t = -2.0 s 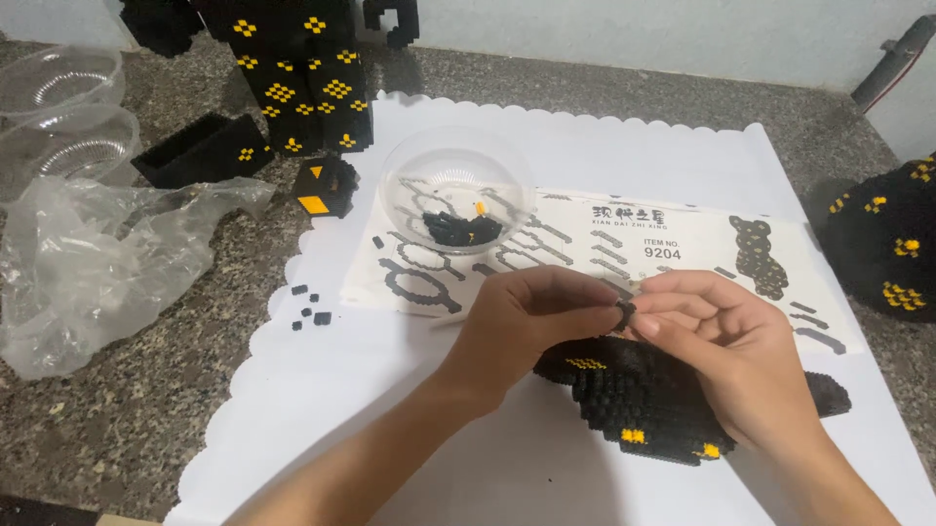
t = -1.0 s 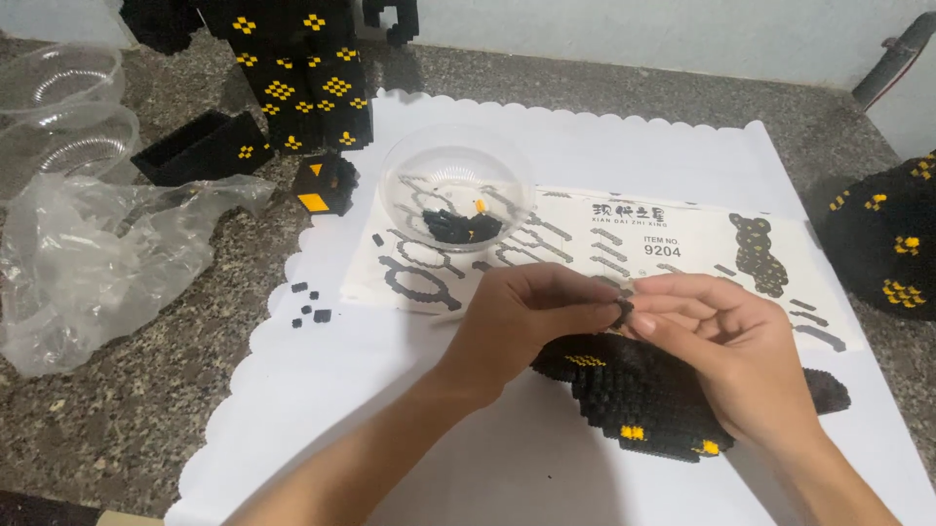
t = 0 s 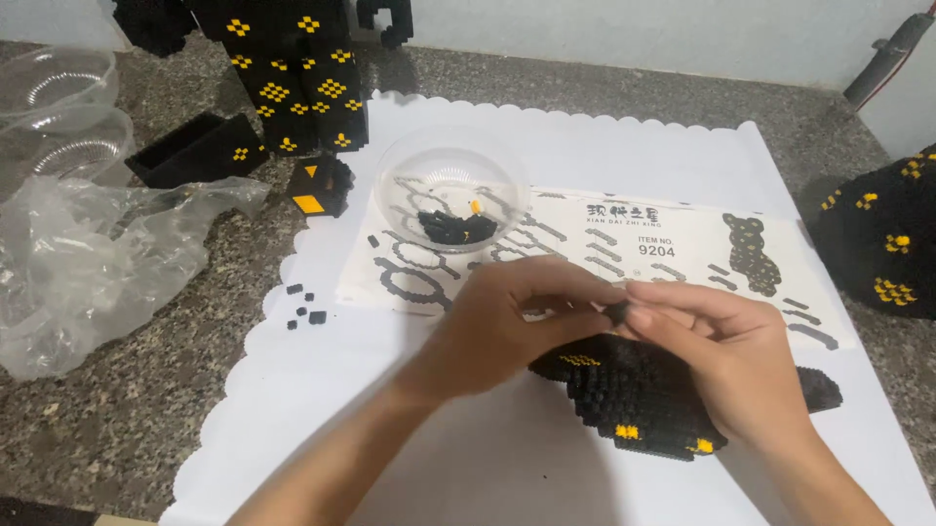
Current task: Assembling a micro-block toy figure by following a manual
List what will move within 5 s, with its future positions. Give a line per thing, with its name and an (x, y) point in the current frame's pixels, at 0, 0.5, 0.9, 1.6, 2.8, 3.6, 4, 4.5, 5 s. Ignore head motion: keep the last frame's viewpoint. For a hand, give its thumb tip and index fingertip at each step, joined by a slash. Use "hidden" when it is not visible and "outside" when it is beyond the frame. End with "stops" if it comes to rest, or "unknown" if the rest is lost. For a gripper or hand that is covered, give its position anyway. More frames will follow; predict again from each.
small white plastic mallet: hidden (544, 293) (629, 272) (632, 289) (558, 242) (564, 297) (564, 297) (566, 294) (548, 278)
small black micro-block piece: (617, 311) (631, 291) (630, 293) hidden (597, 335) (594, 336) (591, 335) (592, 333) (593, 325)
left hand: (603, 322)/(618, 293) (499, 304)/(523, 302) (593, 290)/(622, 250) (583, 321)/(627, 276) (563, 256)/(516, 301) (581, 324)/(572, 330) (578, 322)/(513, 322) (584, 321)/(507, 316) (561, 316)/(554, 311)
right hand: (635, 320)/(633, 289) (651, 300)/(636, 274) (637, 308)/(633, 266) (638, 318)/(644, 273) (602, 349)/(614, 352) (593, 353)/(592, 333) (593, 353)/(595, 323) (595, 351)/(597, 323) (605, 340)/(594, 320)

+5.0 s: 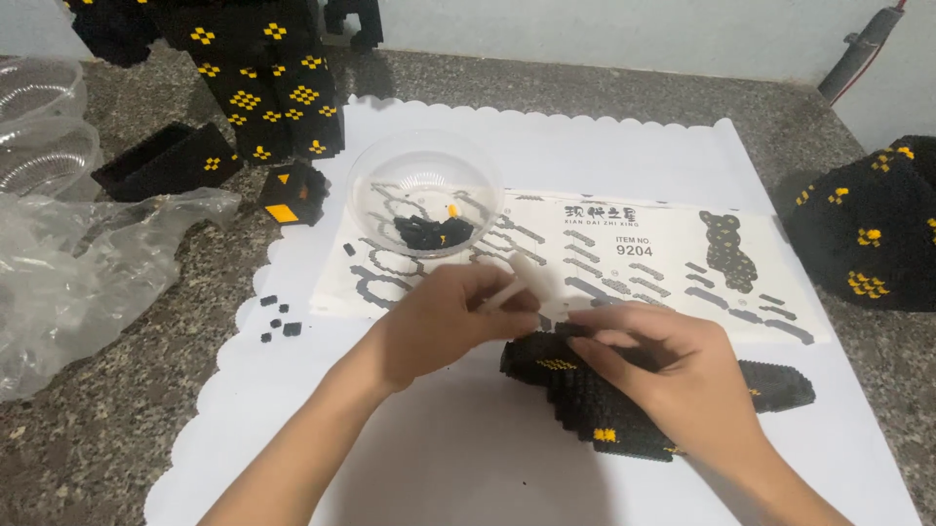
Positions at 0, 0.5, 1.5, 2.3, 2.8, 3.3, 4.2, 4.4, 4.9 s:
small black micro-block piece: (567, 330) (561, 335) (550, 340) (548, 341) (547, 340) (549, 342) (538, 350) stops
left hand: (534, 322)/(528, 316) (531, 328)/(540, 318) (534, 331)/(546, 319) (533, 330)/(547, 317) (531, 332)/(543, 311) (538, 318)/(538, 306) (533, 308)/(537, 288) (533, 309)/(540, 284) (535, 316)/(531, 307)
right hand: (579, 345)/(568, 325) (575, 347)/(562, 335) (566, 358)/(560, 336) (566, 356)/(561, 333) (567, 360)/(560, 334) (568, 362)/(565, 343) (571, 370)/(554, 363) stops

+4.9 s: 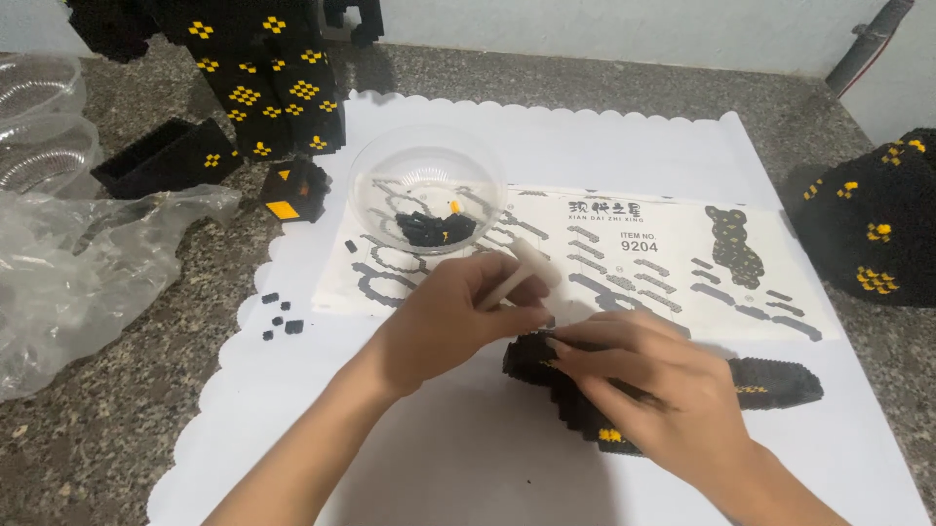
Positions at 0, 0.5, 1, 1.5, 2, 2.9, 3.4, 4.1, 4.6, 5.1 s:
small white plastic mallet: (524, 272) (532, 287) (527, 285) (537, 277) (553, 327) (563, 321) (547, 332) (549, 309) (541, 275) (551, 304)
left hand: (540, 314)/(536, 305) (555, 339)/(546, 324) (553, 340)/(554, 316) (526, 281)/(547, 312) (543, 337)/(531, 343) (557, 336)/(557, 341) (545, 339)/(539, 348) (531, 310)/(525, 339) (525, 274)/(531, 268) (508, 314)/(533, 310)
right hand: (576, 368)/(565, 361) (564, 366)/(561, 344) (560, 371)/(564, 317) (554, 378)/(546, 326) (561, 372)/(547, 333) (569, 370)/(566, 326) (566, 368)/(550, 326) (563, 371)/(563, 329) (562, 378)/(585, 313) (556, 376)/(570, 342)

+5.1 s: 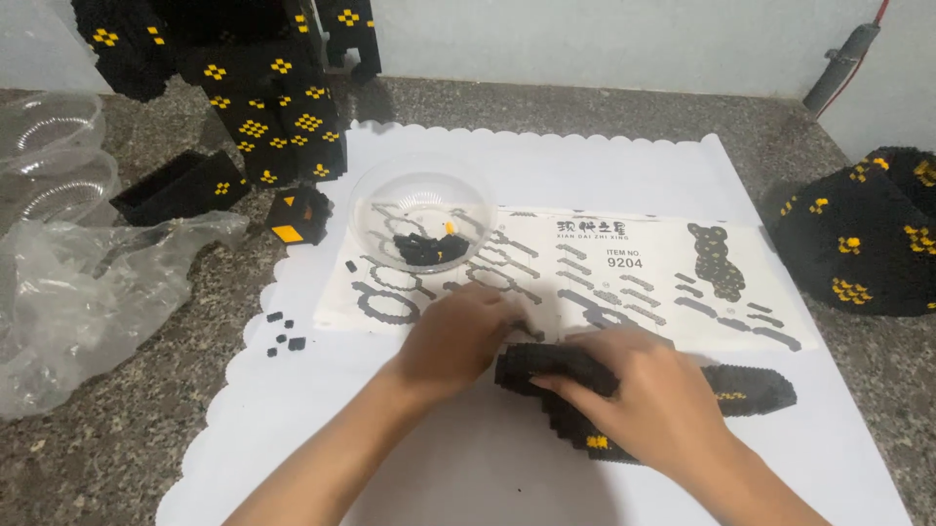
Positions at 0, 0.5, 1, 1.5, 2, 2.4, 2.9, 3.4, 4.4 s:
small white plastic mallet: (538, 317) (497, 323) (497, 323) (497, 323) (497, 323) (497, 323) (497, 323) (497, 323) hidden
clear plastic bowl of micro-blocks: (424, 212) (421, 212) (426, 220) (429, 219) (428, 218) (436, 219) (434, 220) (446, 228) (446, 223)
left hand: (499, 327)/(522, 323) (418, 270)/(438, 259) (429, 284)/(431, 252) (433, 277)/(432, 268) (420, 255)/(442, 258) (404, 287)/(445, 278) (440, 277)/(452, 284) (402, 304)/(433, 286) (560, 322)/(572, 307)
right hand: (542, 383)/(556, 352) (544, 377)/(552, 351) (544, 379)/(555, 351) (545, 379)/(552, 350) (544, 379)/(553, 347) (545, 379)/(551, 349) (545, 380)/(553, 350) (544, 382)/(551, 354) (597, 340)/(588, 308)

